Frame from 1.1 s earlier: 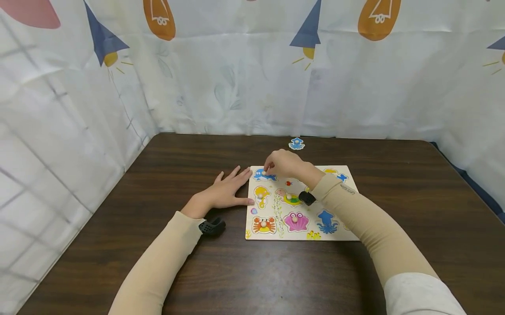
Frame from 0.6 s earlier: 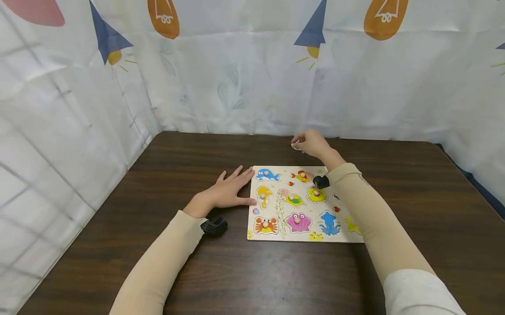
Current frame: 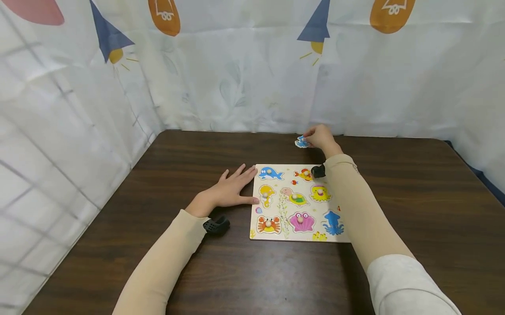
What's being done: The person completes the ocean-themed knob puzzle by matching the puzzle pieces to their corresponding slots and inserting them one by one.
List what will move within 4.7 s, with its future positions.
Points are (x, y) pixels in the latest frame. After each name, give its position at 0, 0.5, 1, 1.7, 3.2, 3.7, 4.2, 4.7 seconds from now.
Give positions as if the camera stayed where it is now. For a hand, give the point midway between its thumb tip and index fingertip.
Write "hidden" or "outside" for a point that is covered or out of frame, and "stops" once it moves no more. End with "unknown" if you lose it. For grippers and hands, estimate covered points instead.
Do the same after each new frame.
blue squid puzzle piece: (302, 142) (302, 142) (301, 143) (306, 141) (336, 220) stops
right hand: (299, 138) (298, 140) (296, 141) (300, 140) (331, 219) (328, 225) stops

